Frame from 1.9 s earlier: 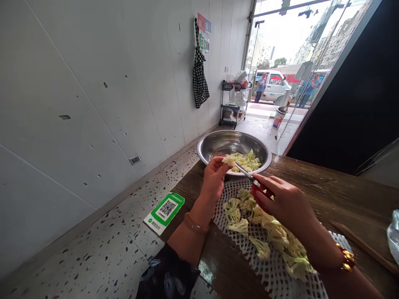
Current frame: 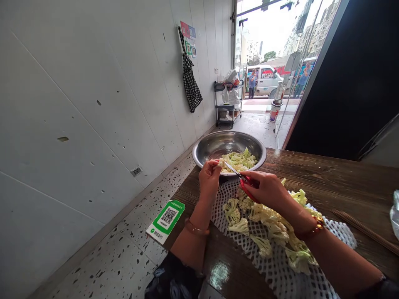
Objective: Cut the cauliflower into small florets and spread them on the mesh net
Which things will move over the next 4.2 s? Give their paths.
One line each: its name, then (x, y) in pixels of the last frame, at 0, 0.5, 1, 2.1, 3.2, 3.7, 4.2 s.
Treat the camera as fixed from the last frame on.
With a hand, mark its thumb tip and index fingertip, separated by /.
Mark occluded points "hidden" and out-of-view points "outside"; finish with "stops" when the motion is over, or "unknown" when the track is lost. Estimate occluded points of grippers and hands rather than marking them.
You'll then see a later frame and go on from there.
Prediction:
red-handled scissors: (241, 176) (242, 177) (243, 177) (245, 177) (331, 190) (341, 203) hidden
cauliflower floret: (222, 164) (225, 164) (225, 164) (226, 165) (203, 165) (219, 157) hidden
left hand: (223, 165)/(219, 165) (224, 166)/(222, 166) (224, 167)/(222, 165) (224, 168)/(223, 167) (200, 165)/(201, 162) (222, 153)/(217, 154) (215, 179)/(212, 181)
right hand: (243, 182)/(239, 175) (242, 181)/(240, 177) (243, 183)/(240, 176) (242, 182)/(241, 176) (313, 188)/(319, 175) (338, 204)/(339, 191) unknown

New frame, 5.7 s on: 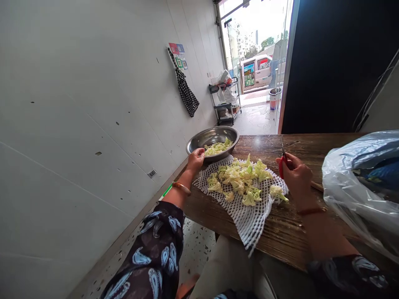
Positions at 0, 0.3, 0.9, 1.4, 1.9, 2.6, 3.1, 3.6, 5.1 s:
red-handled scissors: (283, 158) (282, 158) (279, 163) (286, 167) (286, 166) (290, 172) (318, 175) (320, 170) hidden
stainless steel bowl: (213, 143) (211, 144) (205, 146) stops
left hand: (205, 155)/(205, 151) (213, 166)/(216, 161) (215, 167)/(216, 160) (218, 163)/(217, 156) (239, 203)/(243, 192) (255, 245)/(265, 231) (254, 241)/(264, 233) (252, 227)/(260, 229) unknown
right hand: (277, 158)/(280, 155) (277, 158)/(280, 154) (278, 166)/(279, 159) (285, 170)/(290, 160) (284, 169)/(289, 161) (290, 174)/(291, 175) (317, 176)/(320, 177) (313, 177)/(311, 172) (261, 138)/(263, 135)

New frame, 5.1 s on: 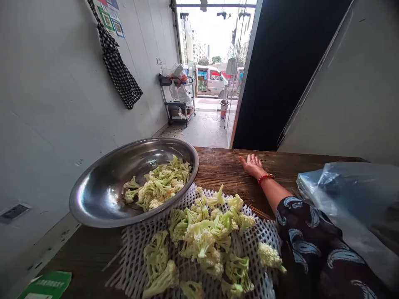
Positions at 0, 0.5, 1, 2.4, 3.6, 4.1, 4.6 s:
stainless steel bowl: (135, 181) (135, 181) (135, 181) (135, 181) hidden (143, 163) (147, 163)
white foam mesh net: (201, 262) (201, 262) (201, 262) (222, 275) (240, 280) (237, 281) (218, 290)
right hand: (231, 160)/(232, 155) (207, 160)/(207, 156) (252, 168)/(237, 167) (284, 261)/(280, 228) (315, 269)/(311, 242) (310, 266)/(307, 243) unknown

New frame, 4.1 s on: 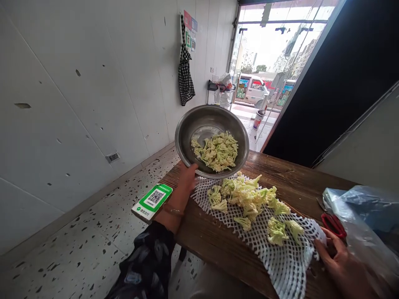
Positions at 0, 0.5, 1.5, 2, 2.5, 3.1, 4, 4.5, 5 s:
stainless steel bowl: (211, 141) (214, 142) (214, 145) (212, 143) (207, 141) (198, 134) (216, 139) (221, 138) (214, 135)
white foam mesh net: (261, 224) (251, 222) stops
cauliflower floret: hidden hidden hidden (210, 164) (229, 163) hidden hidden hidden hidden
handful of cauliflower florets: hidden hidden hidden hidden hidden hidden (230, 152) (235, 157) (277, 211)

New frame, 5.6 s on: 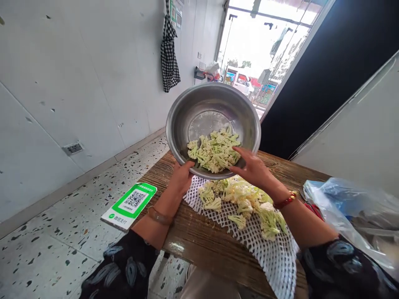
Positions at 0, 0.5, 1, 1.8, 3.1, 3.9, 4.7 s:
stainless steel bowl: (213, 130) (215, 136) (214, 136) (208, 135) (216, 137) (217, 137) (206, 130)
handful of cauliflower florets: hidden (230, 163) (226, 163) (275, 195) hidden hidden hidden
handful of cauliflower florets: hidden hidden hidden hidden (211, 150) (214, 152) (274, 182)
right hand: (232, 168)/(232, 149) (229, 166)/(224, 159) (229, 166)/(223, 158) (267, 198)/(264, 186) (210, 159)/(204, 138) (216, 154)/(209, 149) (269, 183)/(269, 177)

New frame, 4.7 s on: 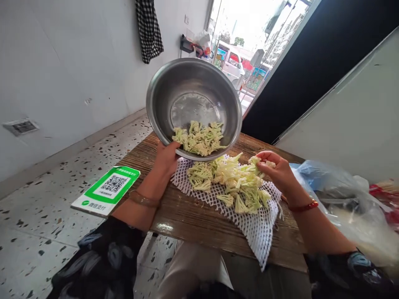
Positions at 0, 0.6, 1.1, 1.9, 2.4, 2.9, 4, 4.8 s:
stainless steel bowl: (194, 109) (193, 108) (200, 110) (185, 108) (191, 106) (182, 103) (194, 104) (190, 115)
handful of cauliflower florets: (260, 164) (261, 188) hidden hidden hidden hidden hidden hidden
handful of cauliflower florets: hidden hidden hidden (189, 138) (196, 140) (212, 161) hidden hidden
left hand: (183, 144)/(174, 140) (182, 144)/(173, 140) (181, 145)/(174, 143) (176, 144)/(169, 135) (179, 144)/(173, 137) (173, 144)/(165, 139) (179, 144)/(170, 140) (177, 146)/(172, 140)
right hand: (256, 164)/(255, 159) (263, 196)/(259, 180) (222, 155)/(221, 134) (192, 147)/(187, 140) (199, 146)/(194, 142) (217, 174)/(212, 170) (208, 147)/(207, 147) (205, 154)/(202, 155)

